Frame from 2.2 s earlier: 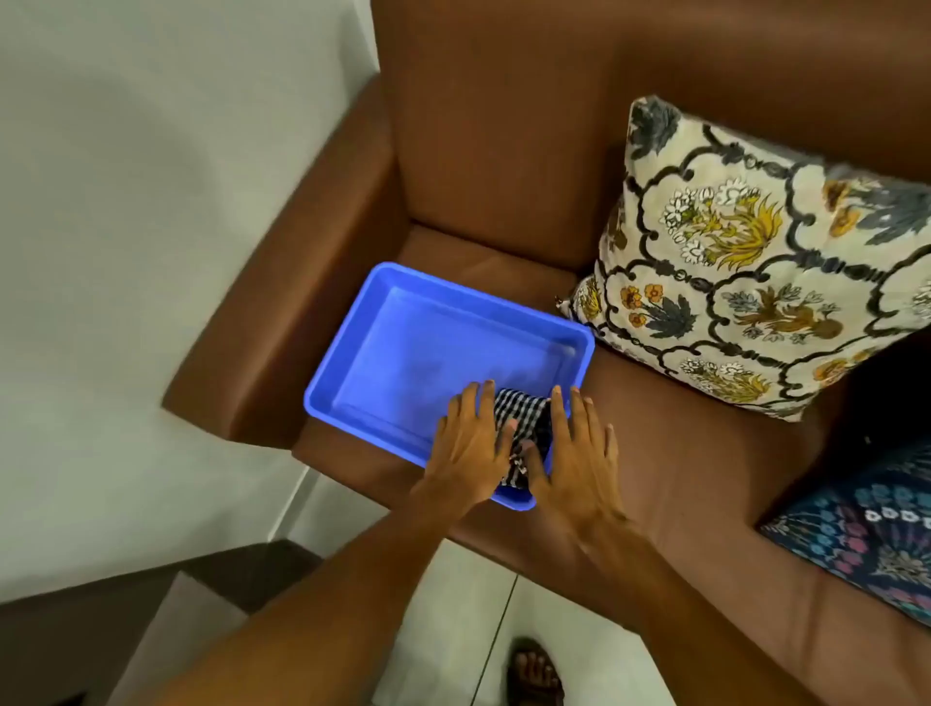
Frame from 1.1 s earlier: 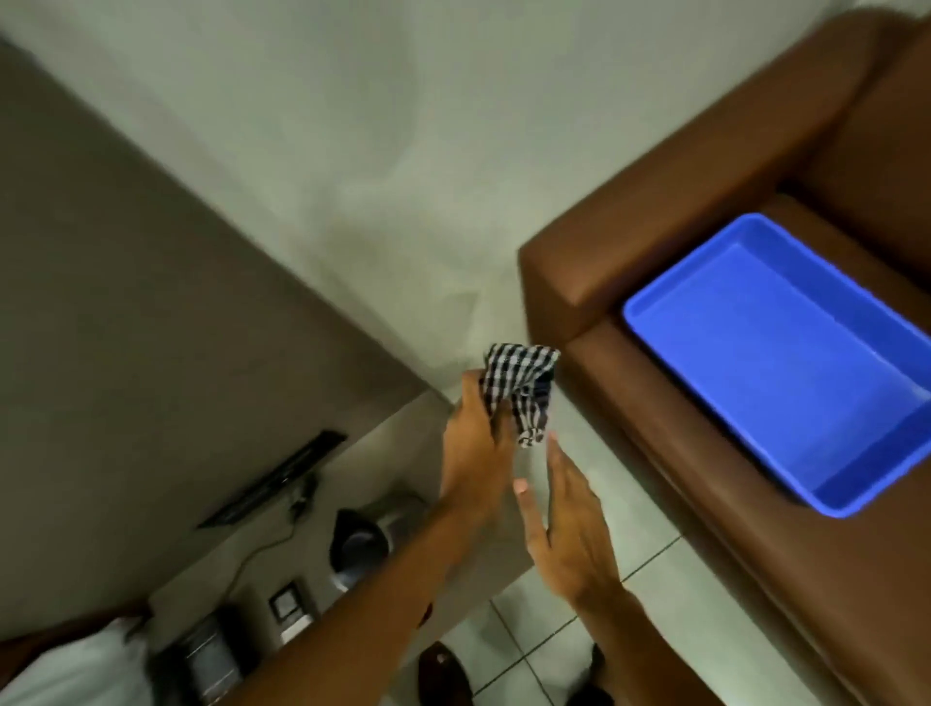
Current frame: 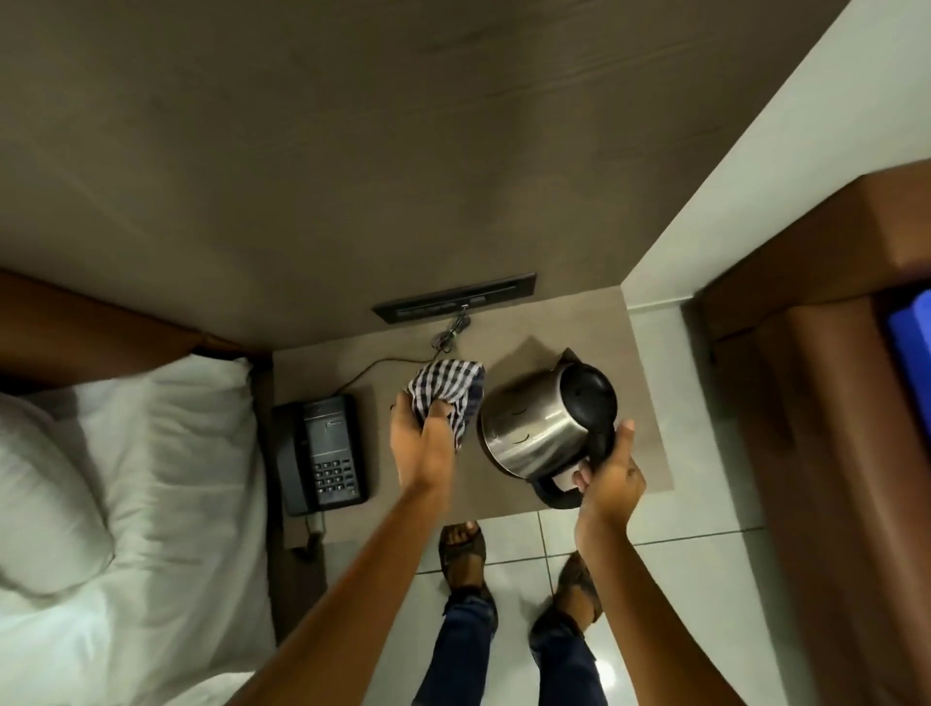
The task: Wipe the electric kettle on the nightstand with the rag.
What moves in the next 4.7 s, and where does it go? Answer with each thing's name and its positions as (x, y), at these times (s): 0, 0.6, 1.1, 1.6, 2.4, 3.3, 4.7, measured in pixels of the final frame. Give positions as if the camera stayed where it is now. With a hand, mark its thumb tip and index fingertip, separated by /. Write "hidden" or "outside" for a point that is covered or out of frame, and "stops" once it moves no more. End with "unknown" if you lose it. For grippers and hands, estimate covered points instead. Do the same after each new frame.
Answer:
black and white checkered rag: (448, 395) (526, 406) (533, 359) (546, 409) (515, 414) (544, 437) (402, 421)
steel electric kettle: (548, 422) (592, 416) (599, 363) (579, 356) (561, 332) (562, 343) (544, 424)
left hand: (439, 405)/(428, 381) (519, 446)/(534, 392) (559, 408)/(546, 341) (545, 462)/(565, 396) (516, 457)/(531, 395) (545, 484)/(574, 433) (390, 432)/(374, 416)
right hand: (619, 426)/(584, 444) (677, 422)/(650, 461) (674, 374)/(642, 412) (678, 382)/(648, 421) (666, 358)/(636, 404) (666, 367)/(630, 387) (594, 433)/(576, 467)

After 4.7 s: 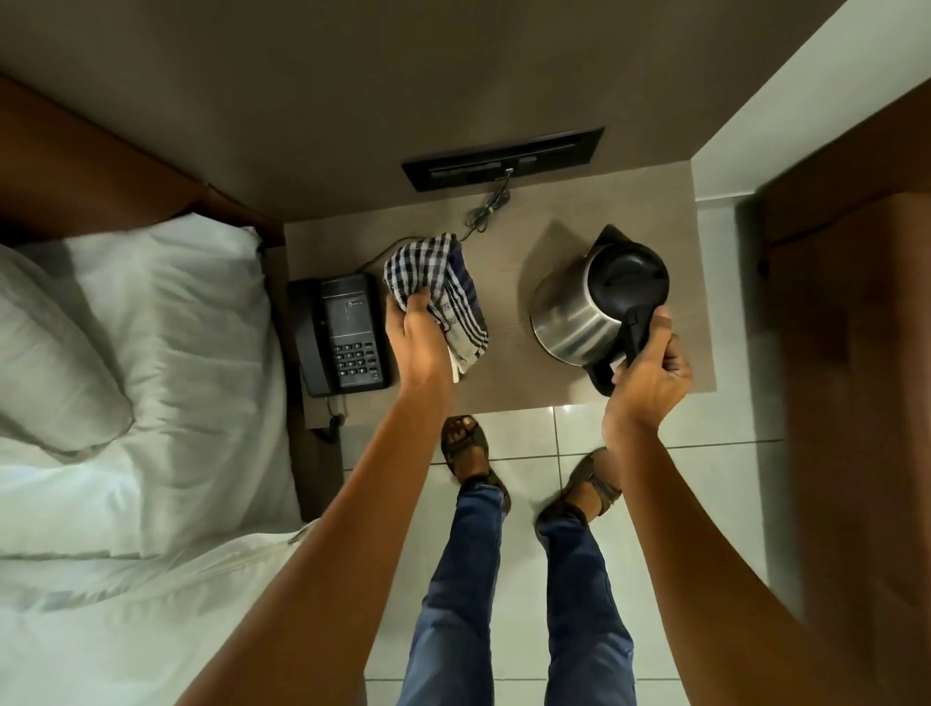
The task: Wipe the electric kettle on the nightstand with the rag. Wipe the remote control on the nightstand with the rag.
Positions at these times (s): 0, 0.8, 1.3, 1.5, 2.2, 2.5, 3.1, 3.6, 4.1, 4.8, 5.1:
black and white checkered rag: (438, 294) (344, 278) (322, 300) (328, 301) (356, 250) (411, 281) (430, 299) (429, 285) (418, 274) (403, 370) (398, 372)
steel electric kettle: (599, 304) (576, 312) stops
white and black remote control: (438, 334) (438, 334) (433, 325) (435, 324) (429, 308) (425, 292) (432, 278) (444, 292) (439, 307) (431, 310) (444, 319)
left hand: (426, 303)/(405, 288) (335, 286)/(322, 272) (320, 303)/(301, 292) (325, 306)/(303, 295) (353, 278)/(353, 265) (404, 316)/(420, 277) (410, 332)/(428, 296) (420, 322)/(442, 286) (411, 309)/(426, 264) (382, 382)/(397, 364) (378, 385)/(391, 368)
right hand: (660, 314)/(636, 349) (563, 373)/(582, 367) (412, 357)/(461, 325) (415, 356)/(458, 320) (457, 293)/(415, 301) (442, 290)/(410, 285) (448, 295)/(415, 296) (461, 300)/(426, 297) (449, 300)/(417, 297) (449, 298)/(419, 310) (447, 313)/(439, 316)

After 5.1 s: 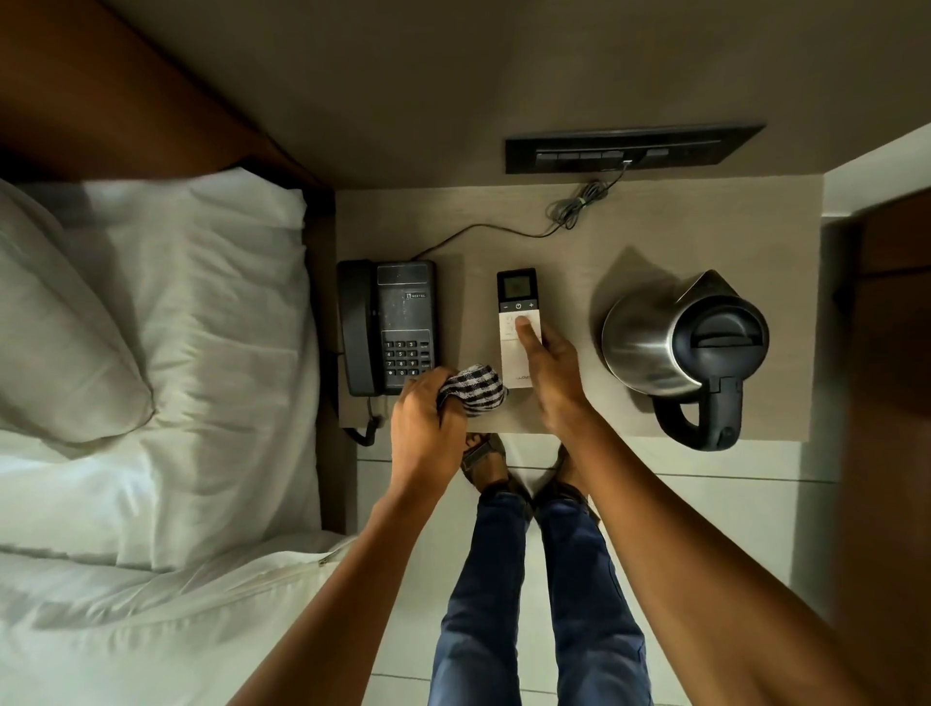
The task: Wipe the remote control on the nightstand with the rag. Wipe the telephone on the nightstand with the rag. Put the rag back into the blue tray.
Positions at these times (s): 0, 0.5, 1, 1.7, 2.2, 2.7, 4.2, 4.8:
black and white checkered rag: (470, 389) (466, 376) (451, 362) (417, 288) (410, 281) (410, 288) (437, 314) (763, 226)
left hand: (446, 402)/(462, 382) (442, 385)/(459, 370) (430, 372)/(442, 351) (415, 324)/(410, 280) (396, 311)/(406, 273) (398, 314)/(406, 286) (419, 327)/(430, 300) (745, 150)/(708, 219)
right hand: (524, 322)/(511, 322) (520, 334)/(534, 323) (518, 352)/(543, 326) (428, 312)/(432, 295) (426, 314)/(433, 294) (434, 317)/(445, 297) (473, 271)/(457, 291) (797, 213)/(801, 189)

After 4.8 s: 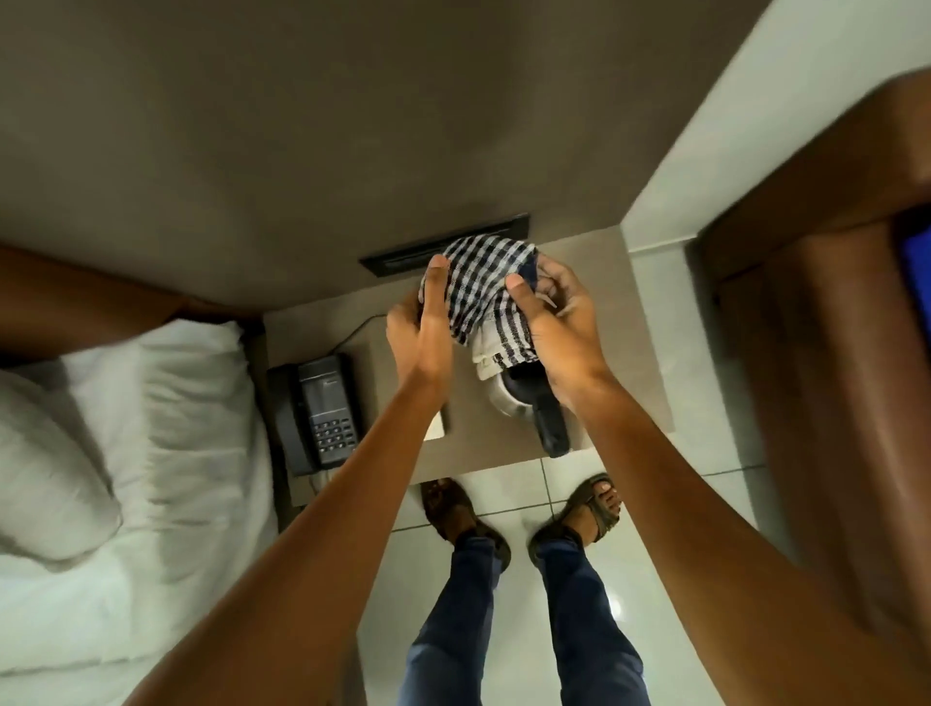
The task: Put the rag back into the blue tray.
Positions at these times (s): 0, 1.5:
black and white checkered rag: (489, 296) outside
left hand: (443, 260)/(446, 301) outside
right hand: (511, 283)/(520, 264) outside

